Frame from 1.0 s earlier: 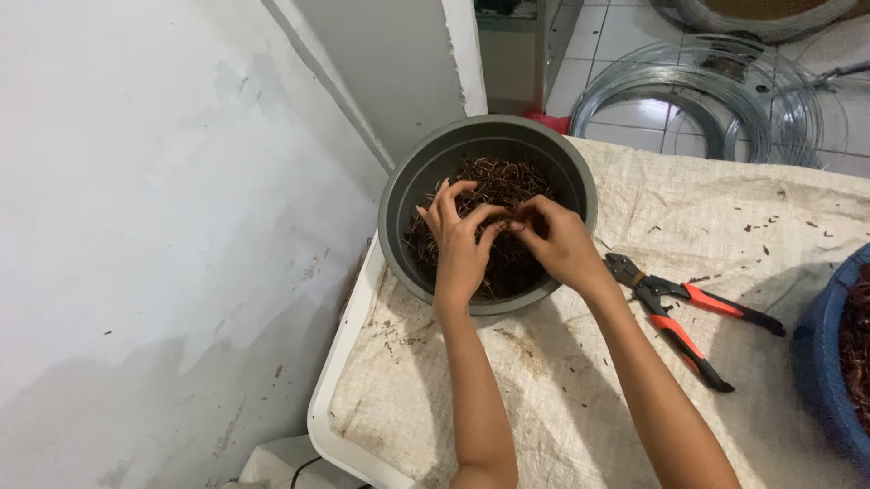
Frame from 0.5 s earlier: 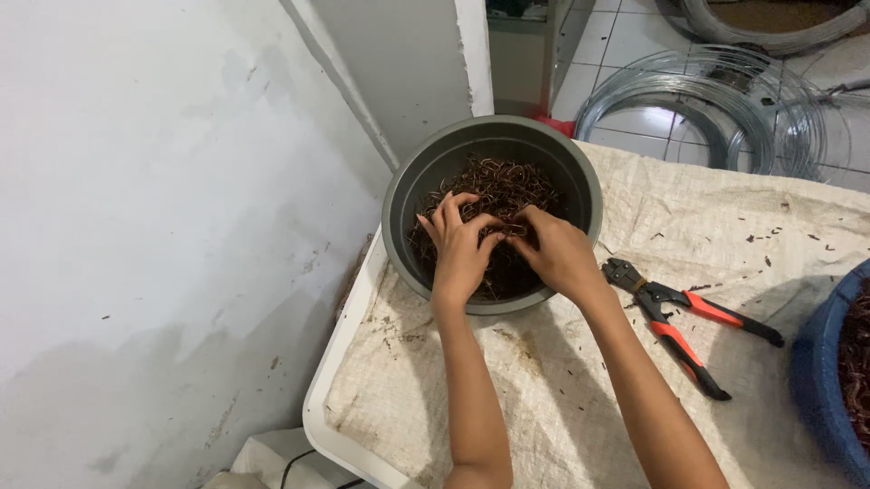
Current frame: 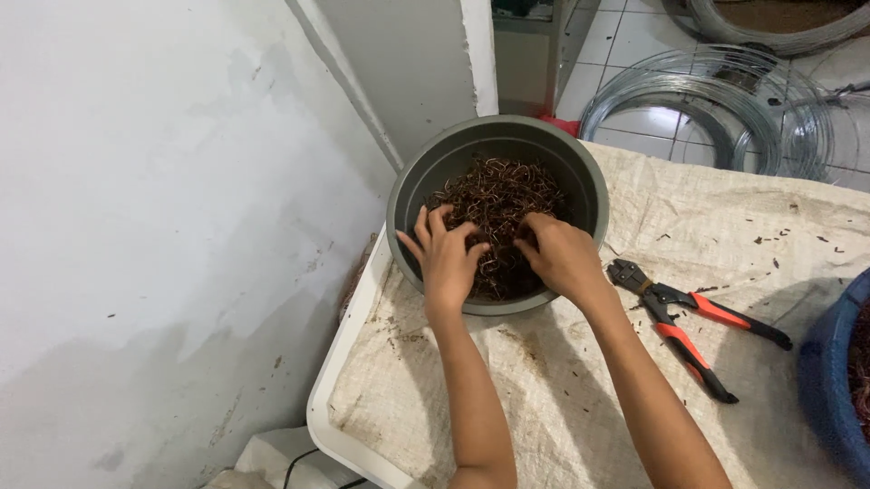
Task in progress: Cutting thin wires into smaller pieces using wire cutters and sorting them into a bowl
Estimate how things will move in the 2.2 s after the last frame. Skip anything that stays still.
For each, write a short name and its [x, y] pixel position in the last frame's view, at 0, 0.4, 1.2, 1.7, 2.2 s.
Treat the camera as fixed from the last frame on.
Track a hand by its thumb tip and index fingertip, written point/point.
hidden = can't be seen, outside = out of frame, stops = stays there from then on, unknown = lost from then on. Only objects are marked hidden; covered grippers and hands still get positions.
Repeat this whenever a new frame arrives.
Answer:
left hand: [488, 239]/[479, 230] [488, 263]/[483, 258] [498, 225]/[489, 230] [482, 242]/[467, 251] [472, 237]/[466, 231]

